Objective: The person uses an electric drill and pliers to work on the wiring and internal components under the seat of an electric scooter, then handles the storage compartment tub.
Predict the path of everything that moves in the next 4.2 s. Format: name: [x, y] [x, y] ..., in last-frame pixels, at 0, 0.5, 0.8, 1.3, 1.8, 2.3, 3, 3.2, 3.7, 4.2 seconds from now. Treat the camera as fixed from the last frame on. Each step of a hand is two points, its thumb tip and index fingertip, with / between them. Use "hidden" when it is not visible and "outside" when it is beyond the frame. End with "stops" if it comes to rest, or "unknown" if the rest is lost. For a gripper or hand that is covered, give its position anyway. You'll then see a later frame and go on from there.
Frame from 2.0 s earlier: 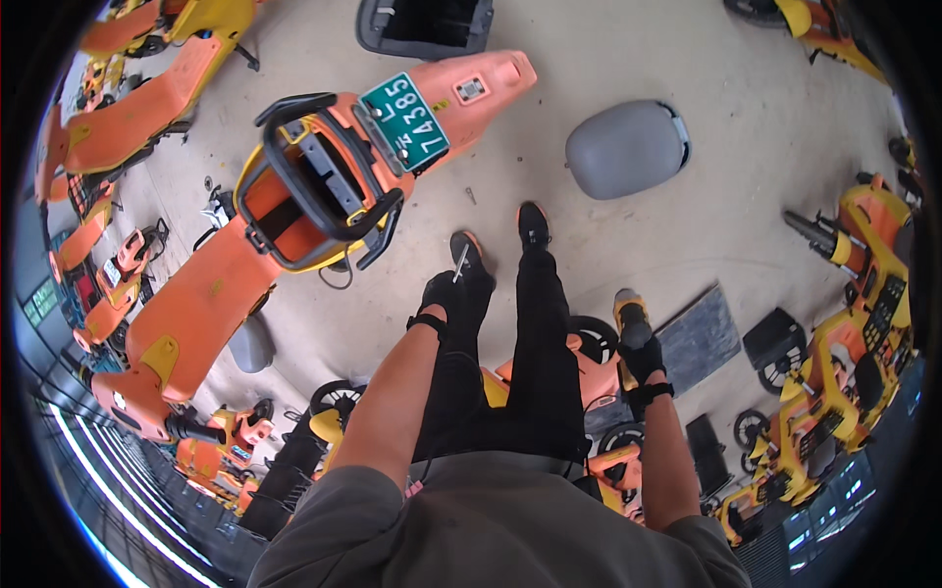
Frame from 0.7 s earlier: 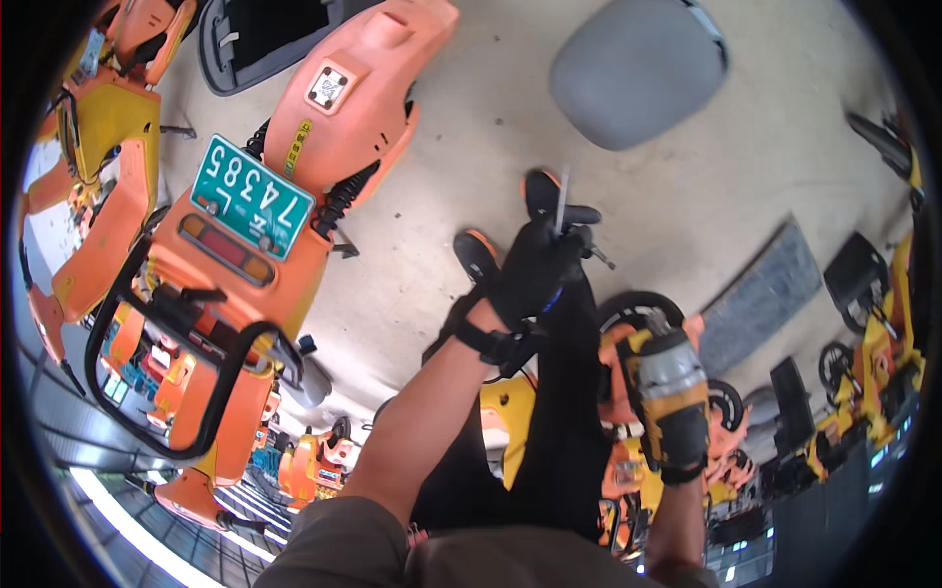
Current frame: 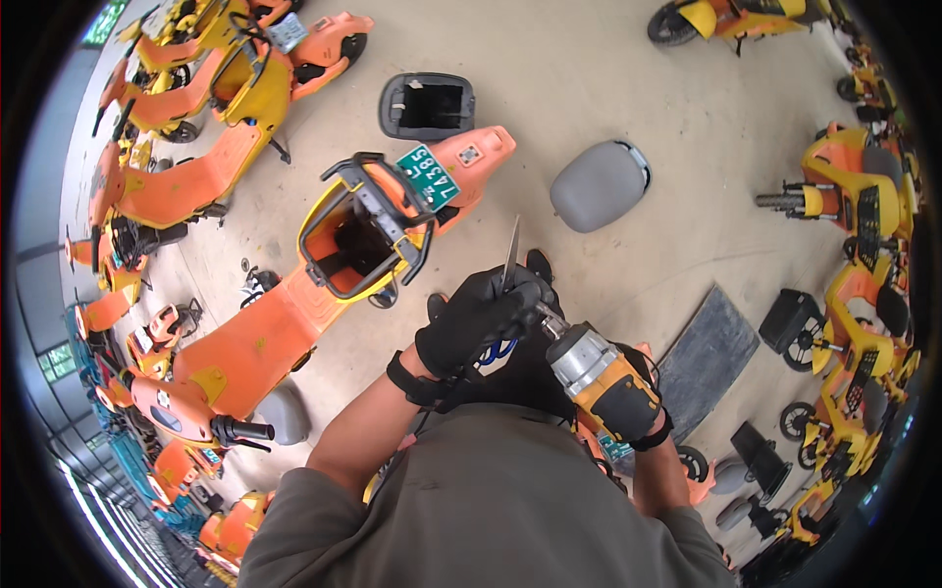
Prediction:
yellow and black cordless drill: [603, 382] [515, 457] [463, 494] [480, 469] [512, 432] [496, 447] [447, 423] [374, 408] [432, 427] [449, 443]
blue-handled scissors: [505, 291] [319, 396] [297, 410] [278, 409] [276, 411] [301, 428] [302, 444] [286, 449] [320, 442] [313, 441]
metal drill bit: [543, 310] [398, 392] [360, 426] [352, 423] [364, 404] [374, 424] [333, 398] [334, 400] [337, 404] [340, 408]
left hand: [534, 288]/[542, 298] [332, 403]/[355, 401] [314, 425]/[330, 424] [295, 427]/[313, 428] [301, 437]/[314, 424] [324, 450]/[339, 446] [288, 401]/[312, 391] [262, 401]/[289, 387] [281, 384]/[331, 370] [312, 398]/[333, 391]
right hand: [632, 343]/[584, 359] [488, 479]/[486, 438] [440, 498]/[422, 469] [454, 473]/[430, 455] [472, 440]/[460, 408] [472, 448]/[437, 431] [431, 437]/[406, 427] [404, 447]/[379, 437] [411, 452]/[388, 439] [430, 450]/[410, 427]

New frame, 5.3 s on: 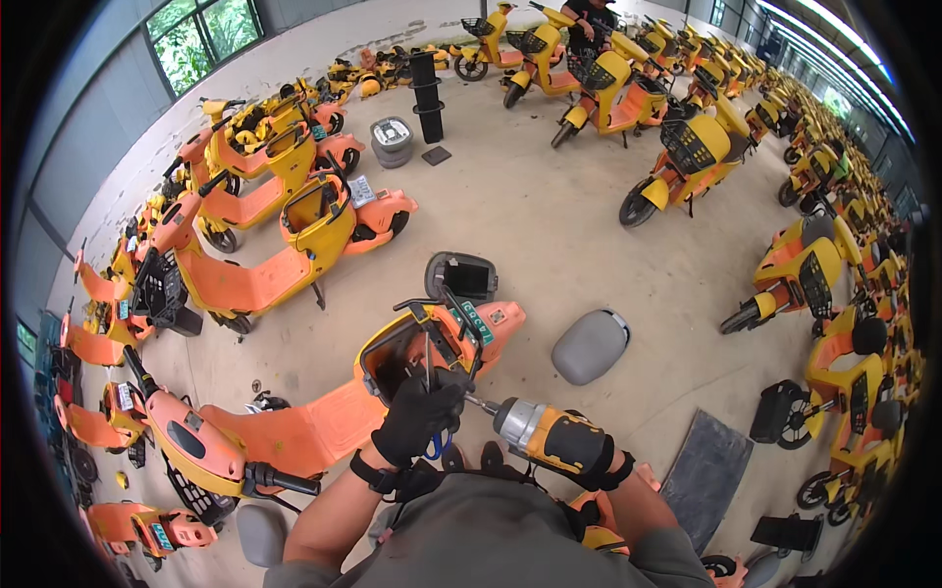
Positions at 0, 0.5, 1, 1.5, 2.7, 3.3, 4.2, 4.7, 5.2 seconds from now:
yellow and black cordless drill: [553, 437] [574, 411] [548, 397] [530, 411] [510, 391] [509, 391] [498, 375] [498, 363] [498, 365]
blue-handled scissors: [434, 426] [408, 414] [340, 404] [340, 409] [301, 407] [314, 383] [312, 369] [279, 362] [292, 365]
metal drill bit: [475, 401] [509, 370] [490, 349] [477, 363] [474, 366] hidden hidden hidden hidden
left hand: [459, 385]/[467, 389] [410, 371]/[432, 376] [311, 374]/[333, 372] [314, 377]/[335, 375] [287, 379]/[300, 375] [307, 358]/[318, 356] [308, 343]/[320, 339] [267, 337]/[285, 330] [282, 341]/[301, 335]
right hand: [533, 451]/[522, 444] [543, 440]/[546, 412] [524, 423]/[520, 397] [504, 442]/[506, 422] [505, 414]/[499, 397] [497, 412]/[507, 412] [495, 396]/[504, 395] [487, 386]/[490, 387] [492, 389]/[499, 388]

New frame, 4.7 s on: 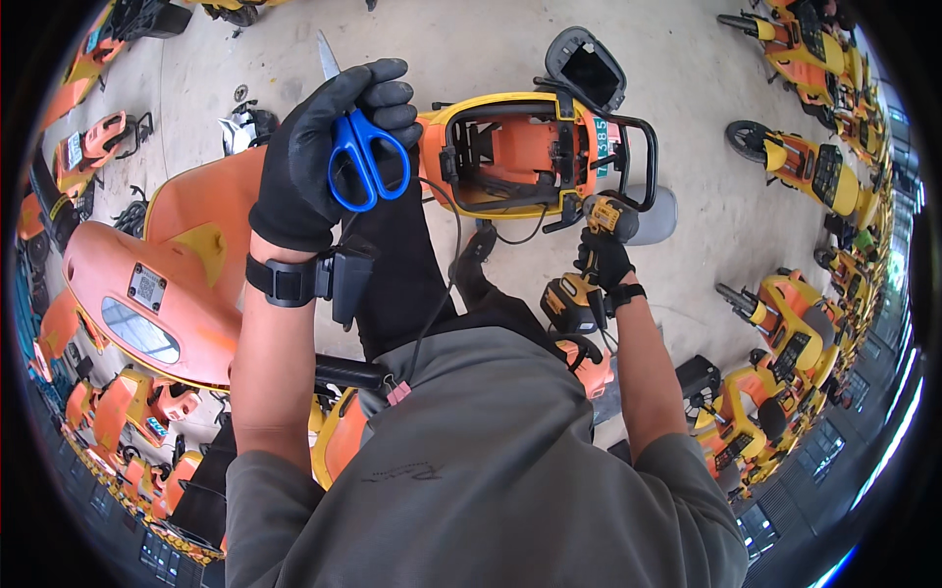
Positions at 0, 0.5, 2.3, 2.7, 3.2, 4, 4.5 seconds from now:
yellow and black cordless drill: [609, 220] [603, 218] [602, 232] [599, 248] [596, 256] [595, 261] [610, 247]
blue-handled scissors: [358, 141] [382, 148] [513, 143] [538, 165] [529, 186] [542, 197] [540, 196]
left hand: [346, 79]/[393, 71] [378, 91]/[421, 90] [519, 96]/[536, 101] [555, 129]/[559, 153] [557, 173]/[543, 182] [562, 191]/[554, 199] [559, 189]/[552, 197]
right hand: [582, 236]/[582, 236] [583, 239]/[587, 240] [575, 251]/[578, 245] [572, 266]/[576, 253] [567, 265]/[572, 258] [575, 268]/[582, 260] [589, 263]/[591, 252]

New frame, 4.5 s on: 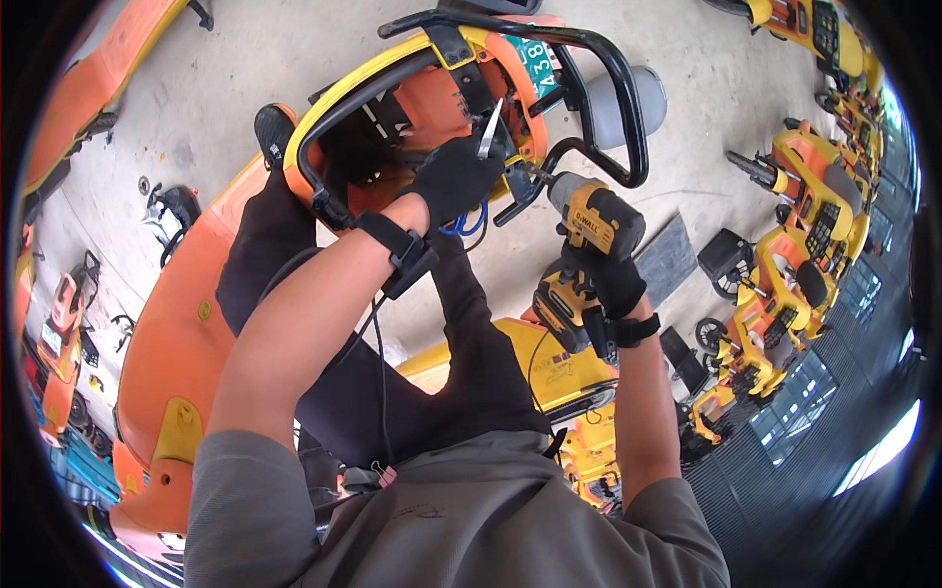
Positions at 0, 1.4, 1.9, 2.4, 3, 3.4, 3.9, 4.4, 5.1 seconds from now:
yellow and black cordless drill: [595, 219] [595, 236] [596, 288] [591, 293] [575, 296] [568, 291] [567, 160] [556, 96] [556, 70]
blue-handled scissors: [477, 176] [488, 160] [537, 152] [524, 120] [499, 61] [378, 69] [360, 125] [367, 99] [361, 71]
metal drill bit: [540, 176] [544, 180] [561, 208] [555, 217] [539, 216] [525, 208] hidden hidden hidden
left hand: [500, 159]/[495, 169] [503, 164]/[499, 176] [522, 173]/[521, 158] [523, 164]/[524, 153] [532, 13]/[526, 23] [389, 16]/[394, 8] [362, 71]/[365, 71] [369, 61]/[370, 62] [365, 43]/[361, 48]
right hand: [570, 253]/[570, 231] [563, 269]/[567, 248] [559, 313]/[572, 297] [553, 322]/[562, 306] [545, 311]/[556, 294] [539, 308]/[549, 291] [526, 198]/[530, 187] [515, 143]/[517, 124] [539, 125]/[535, 105]

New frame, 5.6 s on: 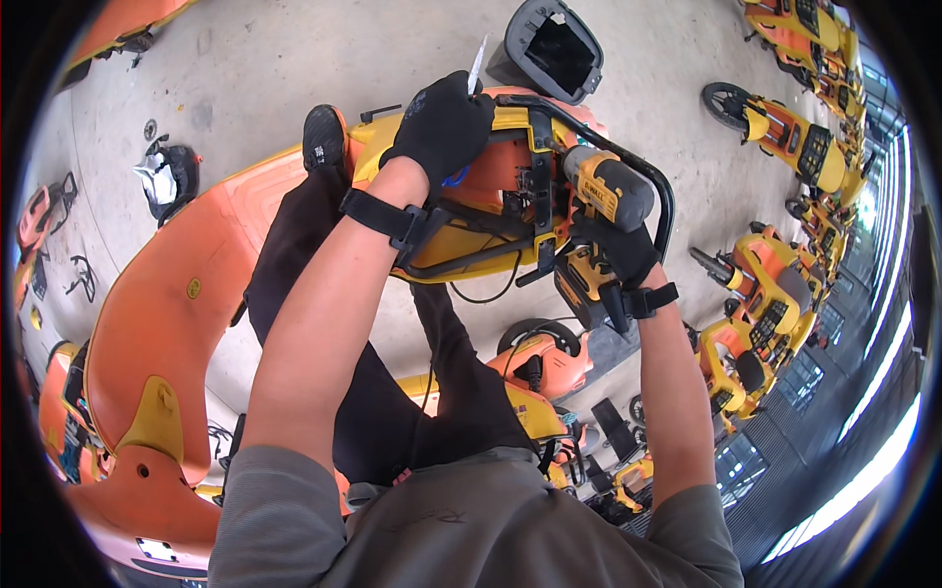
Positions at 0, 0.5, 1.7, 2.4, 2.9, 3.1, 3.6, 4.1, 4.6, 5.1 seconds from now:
yellow and black cordless drill: [608, 190] [611, 180] hidden [621, 181] [633, 221] [622, 266] [573, 334] [572, 349] [568, 361] [582, 278]
blue-handled scissors: [468, 118] [462, 116] [478, 98] [484, 98] [522, 107] [551, 126] [550, 125] [498, 144] [515, 105] [441, 147]
metal drill bit: hidden hidden hidden hidden hidden [588, 204] [557, 267] [559, 273] [558, 282] [552, 198]
left hand: [483, 98]/[471, 100] [477, 95]/[466, 98] [494, 99]/[481, 96] [497, 103]/[483, 101] [531, 134]/[519, 122] [542, 150]/[541, 135] [541, 143]/[539, 132] [537, 127]/[522, 128] [552, 81]/[545, 79] [465, 107]/[458, 108]

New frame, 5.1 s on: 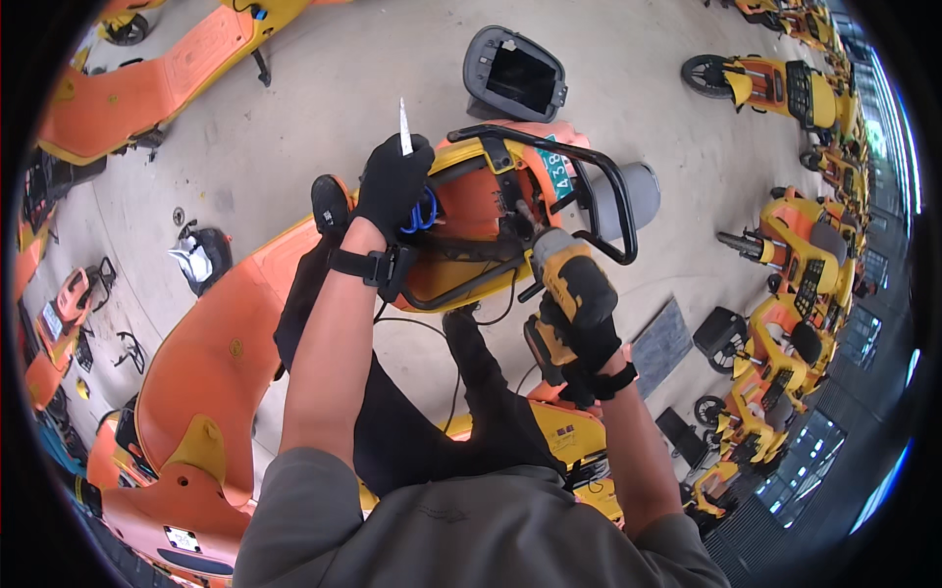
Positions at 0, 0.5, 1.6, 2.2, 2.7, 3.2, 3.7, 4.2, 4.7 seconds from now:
yellow and black cordless drill: [573, 279] [559, 206] [557, 183] [560, 181] [565, 183] [573, 188] [595, 261] [593, 351] [587, 367]
blue-handled scissors: [415, 191] [404, 184] [411, 174] [417, 176] [430, 199] [437, 200] [489, 139] [494, 136] [455, 137]
metal drill bit: [525, 212] hidden hidden hidden hidden hidden [544, 204] [562, 284] [564, 309]
left hand: [425, 152]/[421, 154] [412, 151]/[418, 146] [417, 139]/[419, 134] [421, 140]/[422, 137] [423, 146]/[413, 125] [439, 149]/[446, 134] [501, 172]/[497, 163] [501, 170]/[501, 163] [475, 163]/[472, 157]
right hand: [544, 307]/[551, 278] [532, 244]/[531, 221] [537, 221]/[533, 201] [541, 224]/[536, 208] [544, 228]/[539, 210] [549, 231]/[544, 209] [564, 299]/[567, 280] [584, 368]/[571, 348] [567, 387]/[576, 368]

